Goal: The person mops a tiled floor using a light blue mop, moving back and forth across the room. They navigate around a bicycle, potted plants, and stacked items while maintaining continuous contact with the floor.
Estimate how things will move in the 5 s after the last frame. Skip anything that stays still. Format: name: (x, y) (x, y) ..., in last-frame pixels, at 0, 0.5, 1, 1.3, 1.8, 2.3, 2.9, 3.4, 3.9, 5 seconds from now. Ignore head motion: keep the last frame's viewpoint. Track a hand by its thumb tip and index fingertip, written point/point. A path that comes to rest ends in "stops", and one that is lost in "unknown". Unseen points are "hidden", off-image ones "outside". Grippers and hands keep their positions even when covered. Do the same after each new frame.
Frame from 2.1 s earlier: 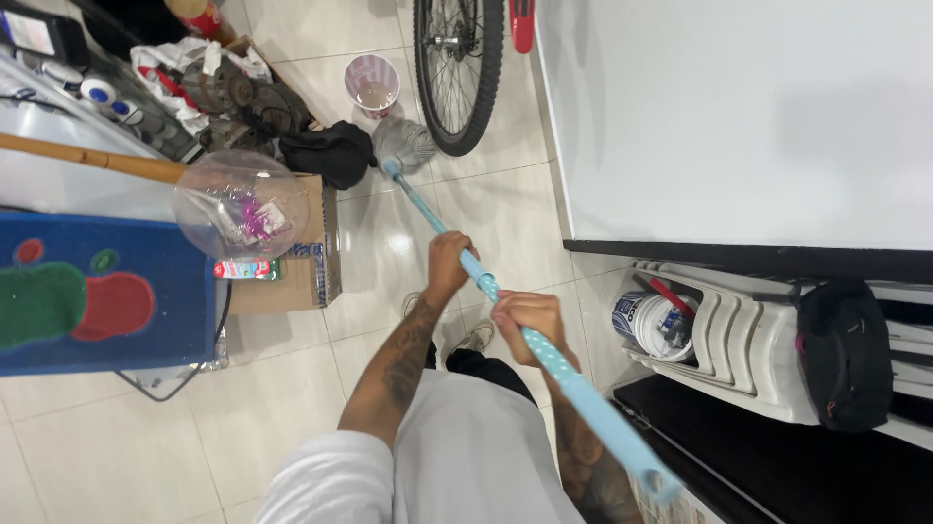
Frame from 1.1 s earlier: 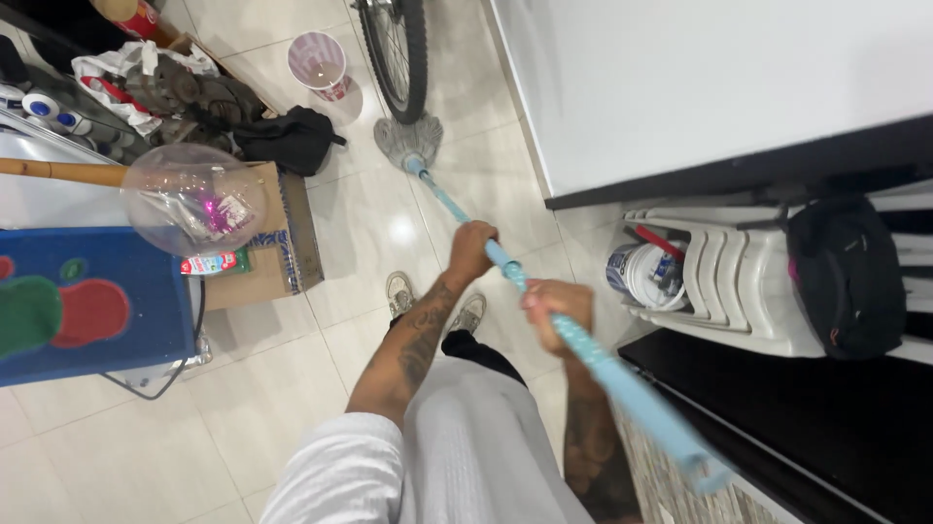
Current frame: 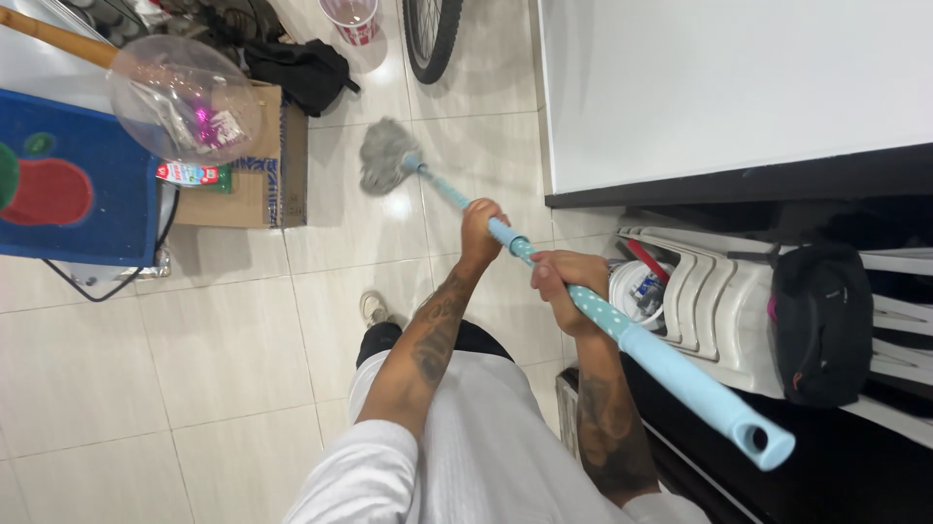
light blue mop with gray head: (503, 234) (502, 306) (401, 337) (496, 362) (532, 429) (250, 444) (417, 421) (513, 476) (417, 444) (363, 325)
left hand: (508, 217)/(503, 227) (503, 297)/(508, 294) (419, 309)/(411, 310) (510, 332)/(503, 334) (528, 403)/(533, 396) (271, 402)/(274, 404) (439, 371)/(431, 370) (516, 438)/(520, 429) (429, 424)/(418, 426) (396, 313)/(400, 292)
right hand: (541, 260)/(548, 302) (558, 351)/(541, 378) (417, 401)/(425, 427) (525, 446)/(530, 472) outside outside outside outside (532, 509)/(513, 522) (307, 413)/(314, 430)

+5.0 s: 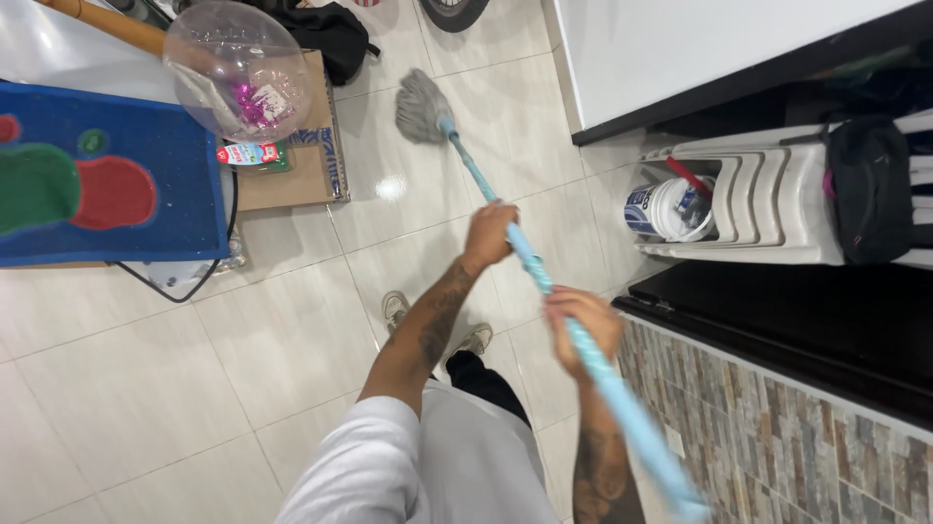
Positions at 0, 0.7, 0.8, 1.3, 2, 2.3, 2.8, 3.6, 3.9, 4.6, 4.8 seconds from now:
light blue mop with gray head: (520, 245) (463, 364) (464, 379) (604, 403) (454, 436) (262, 450) (219, 489) outside outside outside outside
left hand: (513, 245)/(516, 223) (449, 347)/(446, 345) (447, 353)/(444, 357) (585, 365)/(580, 364) (446, 404)/(450, 399) (284, 412)/(281, 401) (246, 444)/(239, 433) (435, 498)/(439, 488) (291, 496)/(292, 489) outside (70, 498)/(60, 493)
right hand: (547, 305)/(549, 322) (537, 392)/(534, 413) (534, 422)/(543, 441) (668, 504)/(667, 521) (547, 518)/(527, 523) outside/(292, 508) outside outside outside outside outside

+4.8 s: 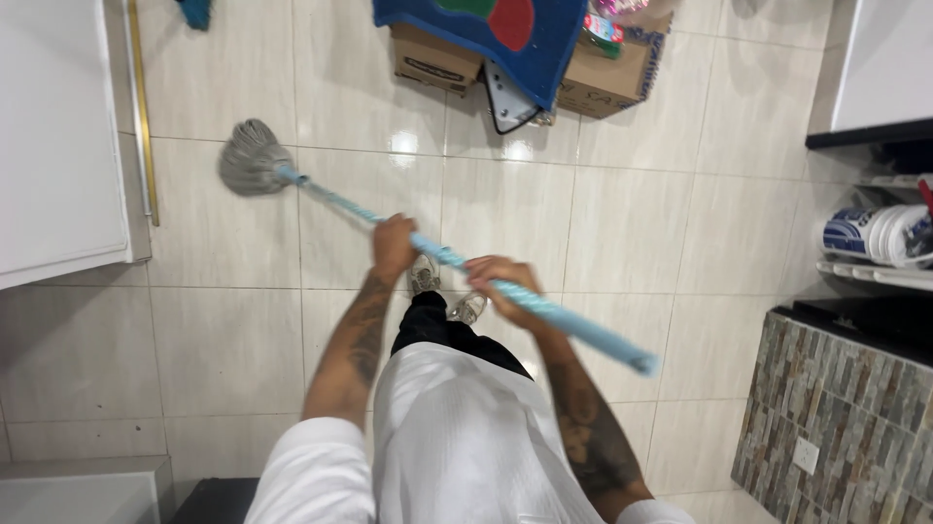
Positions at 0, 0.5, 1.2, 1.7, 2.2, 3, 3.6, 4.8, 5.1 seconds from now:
light blue mop with gray head: (429, 247) (604, 289) (462, 314) (264, 320) (440, 384) (389, 419) (220, 418) (504, 520) (451, 489)
left hand: (419, 243)/(415, 235) (603, 272)/(593, 264) (457, 299)/(460, 295) (294, 301)/(286, 292) (467, 344)/(458, 339) (400, 386)/(404, 383) (260, 365)/(253, 372) (495, 481)/(503, 474) (441, 455)/(442, 454)
right hand: (472, 284)/(477, 292) (641, 353)/(653, 384) (544, 362)/(516, 378) (245, 397)/(273, 401) (419, 492)/(436, 517) (420, 509)/(408, 516) (186, 514)/(203, 523) outside outside

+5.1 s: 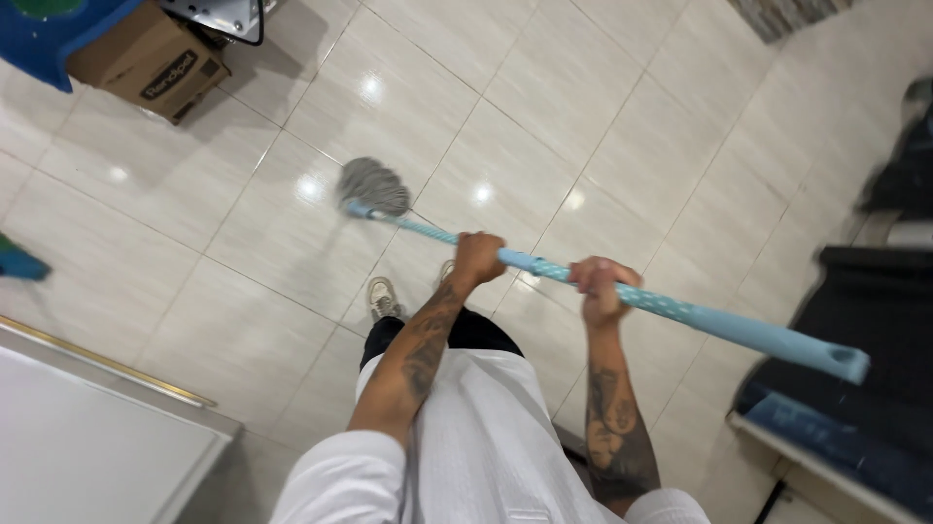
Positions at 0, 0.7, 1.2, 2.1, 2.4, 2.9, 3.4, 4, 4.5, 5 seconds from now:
light blue mop with gray head: (515, 258) (403, 280) (521, 206) (388, 247) (260, 244) (41, 138) outside outside hidden hidden
left hand: (499, 260)/(501, 260) (392, 261)/(394, 273) (507, 191)/(504, 200) (393, 243)/(397, 238) (282, 243)/(283, 235) (122, 161)/(118, 155) outside outside outside outside
right hand: (603, 261)/(588, 293) (441, 304)/(457, 325) (557, 254)/(571, 272) (417, 269)/(424, 303) (258, 264)/(288, 288) outside outside unknown

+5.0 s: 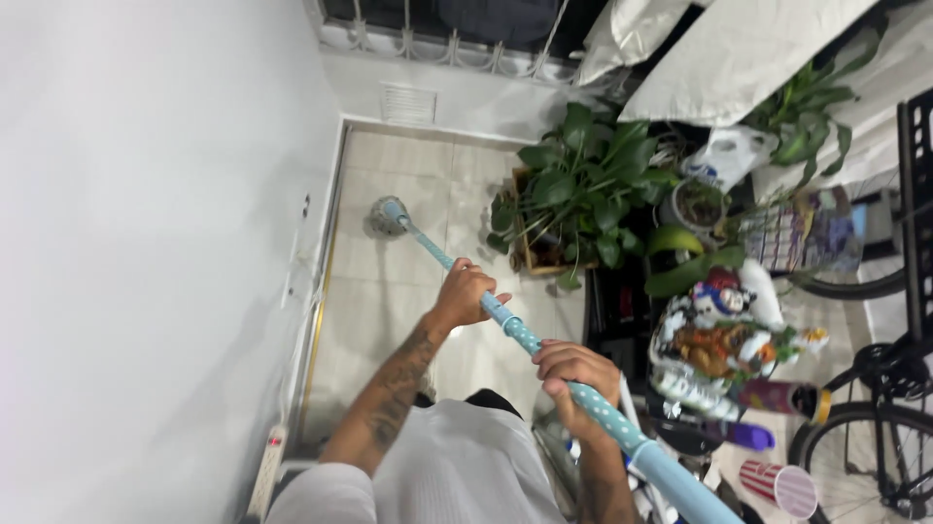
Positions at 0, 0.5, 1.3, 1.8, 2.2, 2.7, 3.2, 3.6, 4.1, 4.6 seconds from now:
light blue mop with gray head: (497, 311) (518, 148) (560, 97) (569, 112) (467, 126) (537, 139) (518, 165) (428, 145) (486, 171) (537, 190)
left hand: (509, 298)/(483, 302) (507, 178)/(495, 174) (558, 144)/(558, 134) (562, 147)/(561, 143) (451, 159)/(455, 154) (525, 187)/(529, 178) (503, 208)/(506, 204) (426, 186)/(430, 179) (479, 211)/(479, 202) (534, 222)/(538, 216)
right hand: (546, 383)/(547, 387) (577, 145)/(574, 157) (568, 45)/(578, 73) (610, 78)/(588, 106) (506, 95)/(498, 106) (559, 88)/(560, 115) (561, 115)/(545, 147) (436, 104)/(438, 132) (516, 128)/(520, 158) (548, 165)/(551, 195)

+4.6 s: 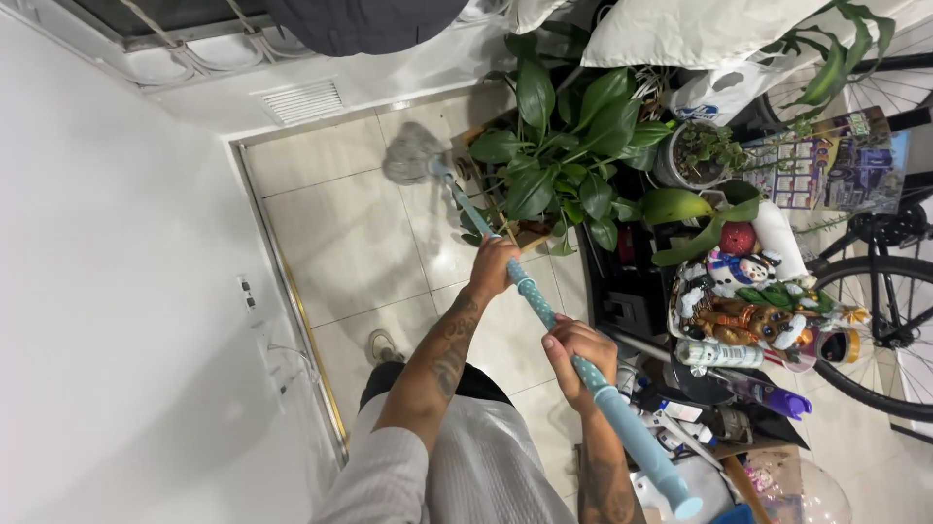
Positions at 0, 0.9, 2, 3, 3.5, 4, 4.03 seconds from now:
light blue mop with gray head: (519, 277) (401, 326) (581, 349) (448, 406) (598, 406) (596, 436) (589, 437)
left hand: (515, 267)/(518, 261) (407, 319)/(407, 310) (571, 340)/(572, 332) (440, 378)/(438, 377) (590, 367)/(582, 370) (576, 418)/(576, 417) (570, 418)/(570, 417)
right hand: (545, 339)/(559, 372) (422, 382)/(432, 405) (633, 414)/(637, 443) (492, 478)/(509, 500) (652, 502)/outside (700, 501)/outside (692, 498)/outside

